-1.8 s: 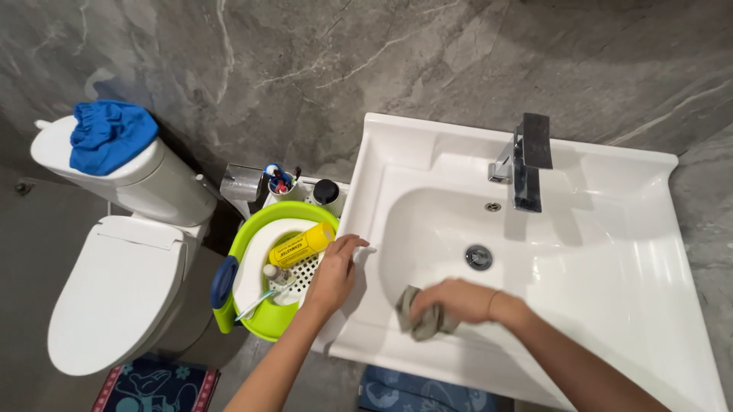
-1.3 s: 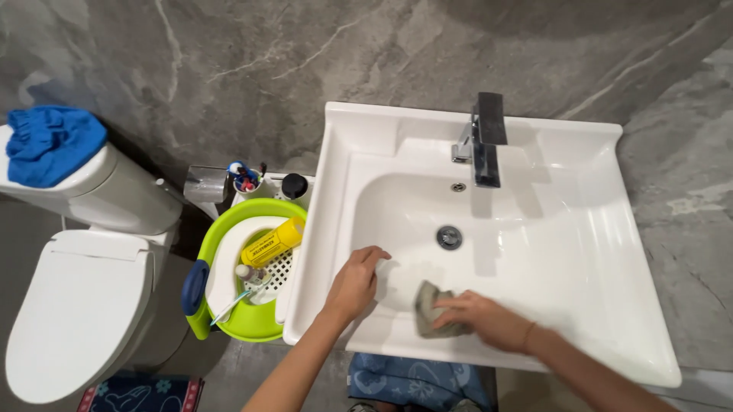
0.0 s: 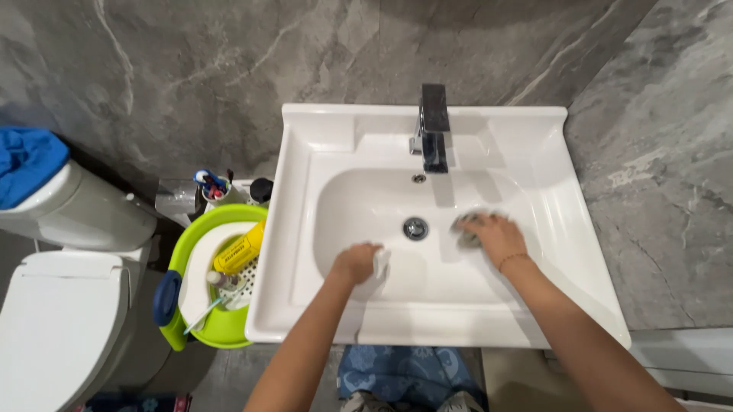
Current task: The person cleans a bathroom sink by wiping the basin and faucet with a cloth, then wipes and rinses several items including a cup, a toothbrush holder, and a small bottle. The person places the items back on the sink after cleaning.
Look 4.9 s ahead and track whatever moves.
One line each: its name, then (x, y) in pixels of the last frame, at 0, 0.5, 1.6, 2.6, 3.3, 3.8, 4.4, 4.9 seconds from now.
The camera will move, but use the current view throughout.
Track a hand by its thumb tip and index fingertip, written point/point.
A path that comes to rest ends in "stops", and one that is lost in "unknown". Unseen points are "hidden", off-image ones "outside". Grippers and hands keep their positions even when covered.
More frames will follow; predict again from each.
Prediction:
grey-green cleaning cloth: (470, 229) (459, 185) (444, 224) (296, 182) (279, 155) (300, 167) (302, 170) (265, 138)
ribbed soap dispenser with black pump: (261, 192) (261, 192) (261, 192) (261, 192) (261, 192) (267, 186) (276, 190) (252, 168)
left hand: (368, 262)/(381, 248) (364, 238)/(375, 215) (394, 226)/(386, 206) (222, 184)/(229, 181) (247, 187)/(232, 169) (279, 193)/(252, 173) (284, 203)/(267, 184) (264, 180)/(243, 158)
right hand: (484, 243)/(461, 237) (466, 206)/(445, 201) (460, 221)/(439, 201) (306, 148)/(295, 159) (260, 137)/(251, 129) (277, 159)/(272, 153) (277, 162)/(273, 156) (246, 126)/(247, 116)

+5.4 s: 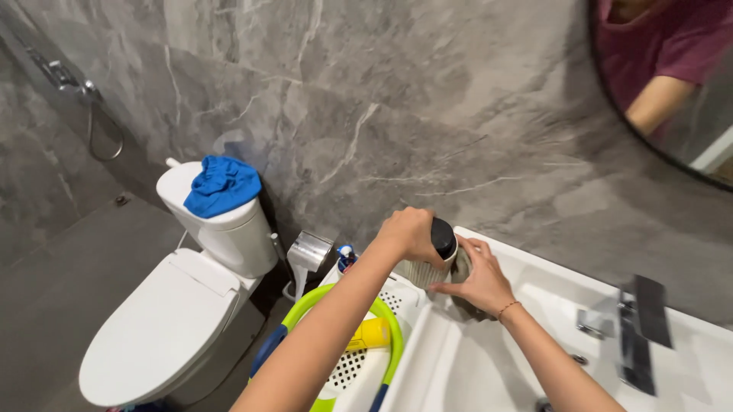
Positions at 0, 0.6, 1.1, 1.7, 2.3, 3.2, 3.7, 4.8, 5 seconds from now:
grey-green cleaning cloth: (465, 286) (584, 392) (681, 405) outside outside outside outside outside outside
ribbed soap dispenser with black pump: (432, 253) (557, 313) (594, 351) (658, 370) outside outside outside outside outside
left hand: (437, 270)/(428, 232) (560, 327)/(545, 243) (630, 388)/(601, 297) (710, 389)/(663, 321) outside outside outside outside outside
right hand: (435, 290)/(454, 233) (536, 342)/(560, 283) (654, 389)/(683, 314) outside outside outside outside outside outside

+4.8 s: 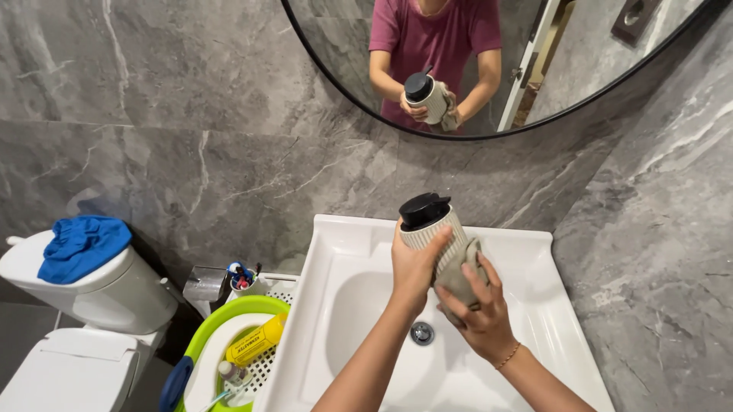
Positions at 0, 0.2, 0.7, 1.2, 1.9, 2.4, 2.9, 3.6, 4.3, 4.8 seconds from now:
grey-green cleaning cloth: (460, 278) (470, 288) (540, 307) (537, 344) (504, 322) (487, 304) (484, 298) (492, 308) (444, 337) (483, 308)
ribbed soap dispenser with black pump: (433, 236) (442, 242) (483, 259) (500, 288) (477, 270) (470, 253) (467, 249) stops
left hand: (452, 233)/(432, 212) (463, 240)/(438, 212) (499, 275)/(476, 222) (516, 309)/(497, 265) (485, 289)/(459, 265) (473, 267)/(453, 248) (470, 260)/(450, 243) (464, 285)/(442, 267) (380, 319)/(377, 315) (399, 307)/(404, 301)
right hand: (440, 301)/(447, 281) (466, 282)/(478, 259) (500, 299)/(502, 254) (500, 328)/(502, 295) (473, 296)/(485, 275) (461, 278)/(480, 260) (462, 273)/(480, 255) (470, 287)/(490, 275) (416, 319)/(419, 323) (456, 285)/(450, 268)

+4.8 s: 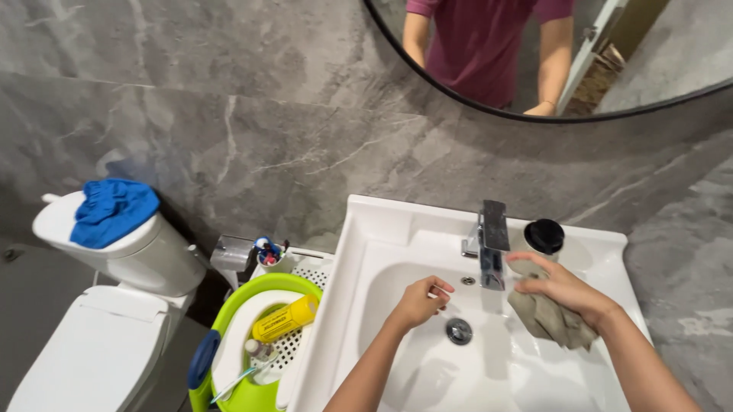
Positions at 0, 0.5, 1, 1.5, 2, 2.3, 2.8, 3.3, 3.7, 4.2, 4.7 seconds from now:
grey-green cleaning cloth: (550, 315) (550, 285) (549, 277) (554, 281) (537, 263) (539, 267) (541, 280) (552, 353) (503, 340) (433, 332) (421, 306)
flat chrome faucet lever: (495, 225) (494, 214) stops
left hand: (444, 299)/(449, 292) (493, 289)/(497, 292) (478, 290)/(486, 288) (475, 287)/(490, 288) (478, 282)/(489, 289) (478, 284)/(480, 283) (464, 294)/(470, 295) (466, 306)/(445, 316) (454, 287)/(467, 301) (421, 289)/(428, 309) (421, 281)/(406, 276)
right hand: (519, 285)/(510, 263) (525, 255)/(508, 236) (521, 258)/(512, 228) (528, 267)/(514, 226) (519, 267)/(502, 228) (521, 268)/(502, 230) (517, 276)/(501, 239) (524, 331)/(527, 326) (512, 313)/(501, 299) (437, 304)/(439, 284) (439, 283)/(427, 278)

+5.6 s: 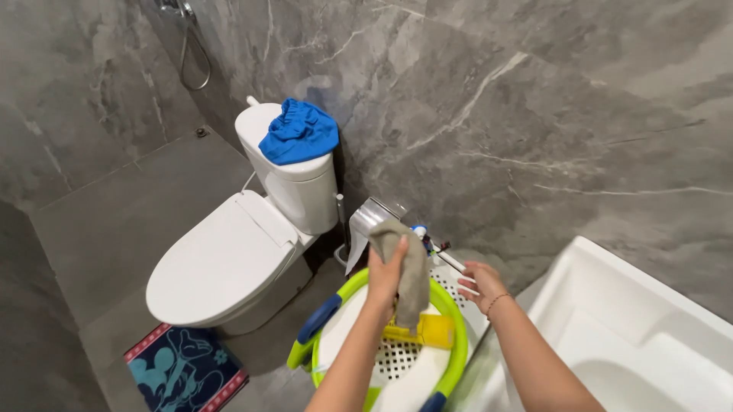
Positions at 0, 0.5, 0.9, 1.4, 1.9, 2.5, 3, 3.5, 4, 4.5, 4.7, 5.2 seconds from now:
grey-green cleaning cloth: (404, 265) (381, 251) (385, 256) (380, 259) (394, 239) (547, 266) outside outside outside outside outside outside
ribbed toothbrush holder with toothbrushes and toothpaste: (424, 243) (419, 253) (419, 253) (424, 249) (440, 218) (679, 217) hidden hidden hidden hidden hidden hidden
left hand: (404, 238)/(394, 230) (377, 231)/(363, 228) (380, 232)/(366, 229) (375, 237)/(363, 231) (380, 211)/(379, 207) (537, 192)/(526, 201) outside outside outside outside outside outside
right hand: (464, 272)/(464, 263) (433, 278)/(451, 254) (418, 274)/(431, 241) (418, 260)/(438, 236) (437, 228)/(455, 193) (623, 215)/(618, 173) outside outside outside outside outside outside

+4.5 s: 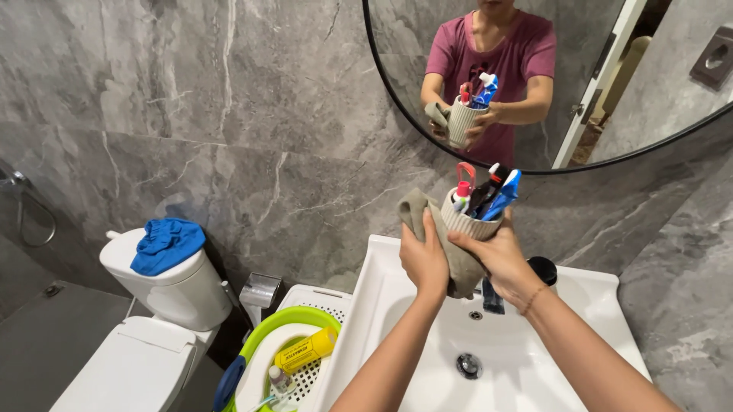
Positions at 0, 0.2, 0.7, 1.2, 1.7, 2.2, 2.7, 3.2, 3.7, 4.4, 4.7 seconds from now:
grey-green cleaning cloth: (447, 244) (441, 242) (441, 241) (422, 273) (422, 282) (426, 288) (419, 294) (427, 284) (407, 292) (400, 298) (404, 299)
ribbed toothbrush holder with toothbrushes and toothpaste: (472, 216) (473, 219) (477, 225) (466, 240) (460, 239) (452, 255) (466, 265) (452, 255) (442, 265) (448, 277) (448, 277)
left hand: (427, 212)/(421, 213) (425, 205)/(423, 210) (435, 221)/(422, 221) (446, 226)/(468, 235) (477, 272)/(468, 247) (407, 257)/(431, 255) (433, 242)/(463, 261) (418, 241)/(434, 244) (403, 260)/(413, 266) (390, 269)/(402, 277) (393, 270)/(404, 279)
right hand: (453, 237)/(479, 193) (465, 241)/(471, 206) (456, 236)/(492, 214) (473, 240)/(474, 217) (470, 243)/(469, 218) (447, 269)/(456, 244) (468, 283)/(468, 242) (433, 267)/(446, 239) (423, 272)/(450, 258) (426, 279)/(453, 273) (426, 280)/(454, 275)

